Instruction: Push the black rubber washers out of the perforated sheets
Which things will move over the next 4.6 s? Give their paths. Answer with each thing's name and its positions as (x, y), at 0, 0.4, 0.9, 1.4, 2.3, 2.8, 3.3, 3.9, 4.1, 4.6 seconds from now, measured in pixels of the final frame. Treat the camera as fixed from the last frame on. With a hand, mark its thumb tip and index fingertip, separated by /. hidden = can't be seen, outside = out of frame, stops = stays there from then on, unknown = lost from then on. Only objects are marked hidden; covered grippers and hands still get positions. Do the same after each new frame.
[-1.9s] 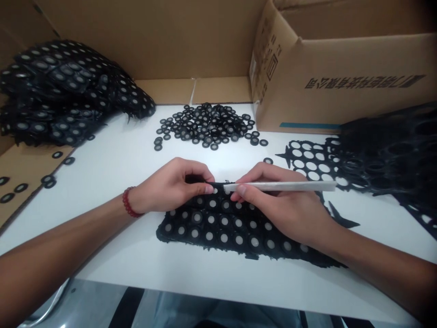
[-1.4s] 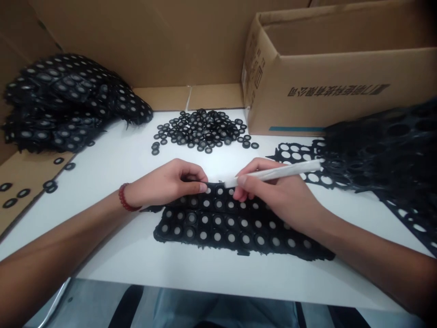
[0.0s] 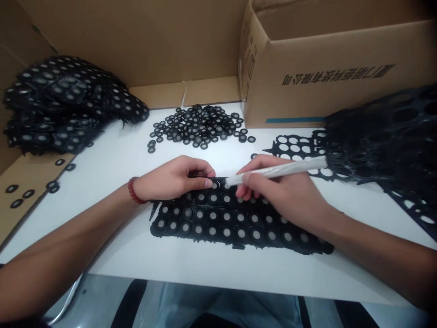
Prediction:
white pen-shaped tool: (276, 171) (291, 170) (285, 174) (275, 184) (297, 174) (299, 164) (314, 176) (312, 179) (308, 187) (337, 175)
left hand: (216, 183)/(212, 187) (227, 186)/(223, 186) (227, 185)/(225, 188) (226, 184)/(225, 188) (237, 184)/(232, 187) (239, 184)/(233, 187) (250, 186)/(243, 186) (247, 184)/(244, 187) (247, 184)/(245, 186) (254, 181)/(249, 184)
right hand: (245, 178)/(243, 184) (256, 176)/(254, 181) (254, 179)/(248, 184) (247, 186)/(247, 198) (268, 178)/(261, 185) (275, 172)/(274, 182) (284, 180)/(275, 186) (283, 182)/(273, 190) (280, 187)/(274, 200) (299, 177)/(294, 185)

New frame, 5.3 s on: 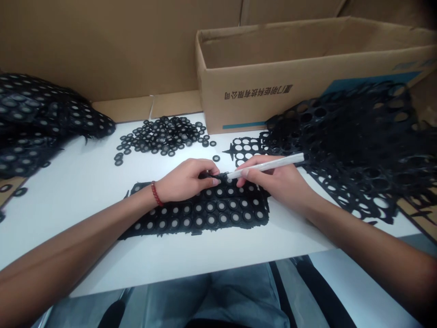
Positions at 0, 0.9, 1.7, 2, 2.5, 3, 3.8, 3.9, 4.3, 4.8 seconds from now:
white pen-shaped tool: (265, 167) (280, 160) (274, 168) (269, 171) (266, 170) (292, 154) (284, 160) (282, 162) (292, 157) (295, 160)
black rubber washer sheet: (198, 206) (197, 201) (201, 198) (198, 198) stops
left hand: (219, 181)/(217, 183) (218, 173)/(215, 175) (229, 171)/(225, 173) (228, 172)/(225, 174) (228, 169)/(225, 169) (238, 167)/(233, 166) (239, 169)/(233, 172) (239, 169)/(234, 172) (235, 166)/(230, 168) (240, 160)/(237, 162)
right hand: (244, 172)/(239, 179) (255, 165)/(253, 175) (253, 169)/(248, 179) (249, 174)/(250, 186) (247, 174)/(249, 186) (269, 156)/(268, 164) (262, 163)/(257, 171) (261, 165)/(257, 176) (269, 162)/(268, 172) (273, 161)/(270, 171)

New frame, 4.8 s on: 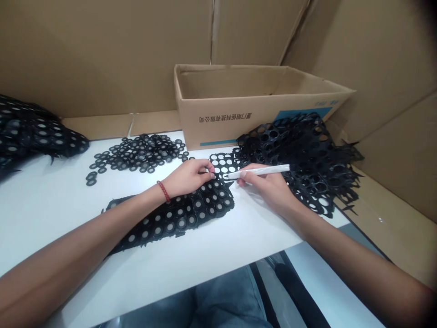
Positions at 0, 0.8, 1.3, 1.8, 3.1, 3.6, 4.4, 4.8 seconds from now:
white pen-shaped tool: (257, 172) (249, 179) (267, 165) (256, 175) (168, 193) (169, 198) (188, 186) (180, 198)
black rubber washer sheet: (176, 211) (175, 212) (178, 213) (191, 204) (173, 208) (174, 209) (184, 208) (184, 207)
left hand: (215, 174)/(214, 176) (213, 176)/(213, 180) (216, 173)/(214, 175) (161, 203)/(171, 186) (132, 214)/(131, 197) (132, 215)/(131, 199) (137, 210)/(144, 190) (142, 206)/(145, 192)
right hand: (242, 174)/(240, 182) (233, 180)/(229, 185) (248, 160)/(239, 149) (234, 173)/(232, 169) (146, 198)/(149, 202) (145, 202)/(150, 206) (167, 188)/(170, 192) (166, 204)/(162, 198)

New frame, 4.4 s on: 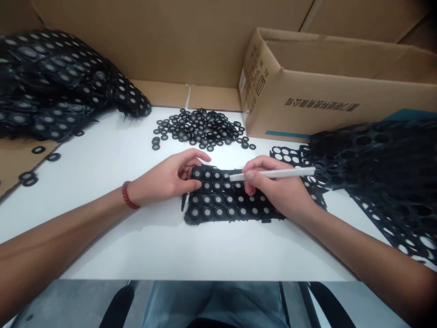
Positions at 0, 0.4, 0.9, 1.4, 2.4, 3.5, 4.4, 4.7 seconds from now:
white pen-shaped tool: (272, 174) (257, 185) (255, 186) (255, 180) (260, 183) (258, 187) (269, 183) (269, 182)
left hand: (203, 184)/(209, 165) (209, 181)/(210, 167) (207, 181)/(206, 166) (205, 178)/(199, 165) (215, 181)/(213, 166) (214, 182)/(196, 168) (221, 184)/(222, 166) (221, 184)/(221, 170)
right hand: (243, 170)/(242, 174) (238, 186)/(233, 179) (235, 185)/(233, 186) (236, 183)/(234, 183) (241, 184)/(237, 182) (239, 186)/(234, 187) (251, 185)/(248, 183) (251, 184)/(249, 183)

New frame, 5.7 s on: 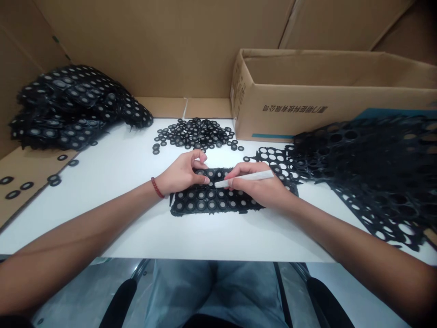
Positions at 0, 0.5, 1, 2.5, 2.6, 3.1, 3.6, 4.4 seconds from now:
white pen-shaped tool: (244, 179) (265, 171) (259, 173) (268, 165) (276, 167) (266, 173) (263, 176) (279, 168)
left hand: (211, 182)/(203, 165) (222, 181)/(223, 166) (220, 180)/(223, 167) (218, 174)/(217, 158) (220, 174)/(223, 159) (225, 176)/(231, 163) (224, 175)/(231, 163) (229, 174)/(230, 163)
right hand: (230, 182)/(227, 183) (248, 174)/(247, 174) (245, 175)/(242, 176) (252, 169)/(250, 169) (259, 167)/(257, 167) (252, 175)/(247, 173) (249, 177)/(244, 175) (260, 168)/(259, 169)

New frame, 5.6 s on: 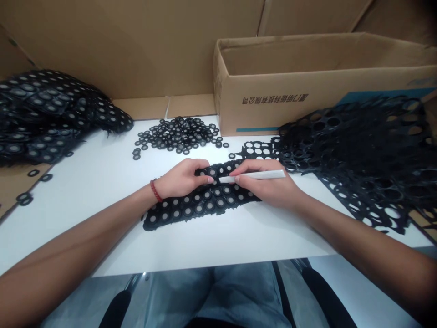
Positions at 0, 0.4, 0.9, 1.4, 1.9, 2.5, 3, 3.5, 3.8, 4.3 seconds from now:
white pen-shaped tool: (252, 177) (267, 164) (263, 166) (262, 167) (256, 171) (272, 165) (269, 168) (282, 160) (285, 164) (284, 165)
left hand: (215, 179)/(204, 182) (216, 176)/(209, 176) (223, 177)/(213, 177) (223, 175)/(218, 176) (222, 176)/(215, 178) (232, 174)/(224, 172) (229, 172)/(218, 171) (233, 171)/(221, 171) (242, 171)/(230, 169) (241, 170)/(230, 170)
right hand: (237, 178)/(232, 180) (250, 167)/(247, 166) (250, 170)/(243, 166) (249, 170)/(242, 167) (245, 174)/(239, 174) (257, 167)/(252, 165) (255, 170)/(249, 170) (265, 163)/(261, 162) (269, 164)/(266, 163) (267, 167)/(264, 165)

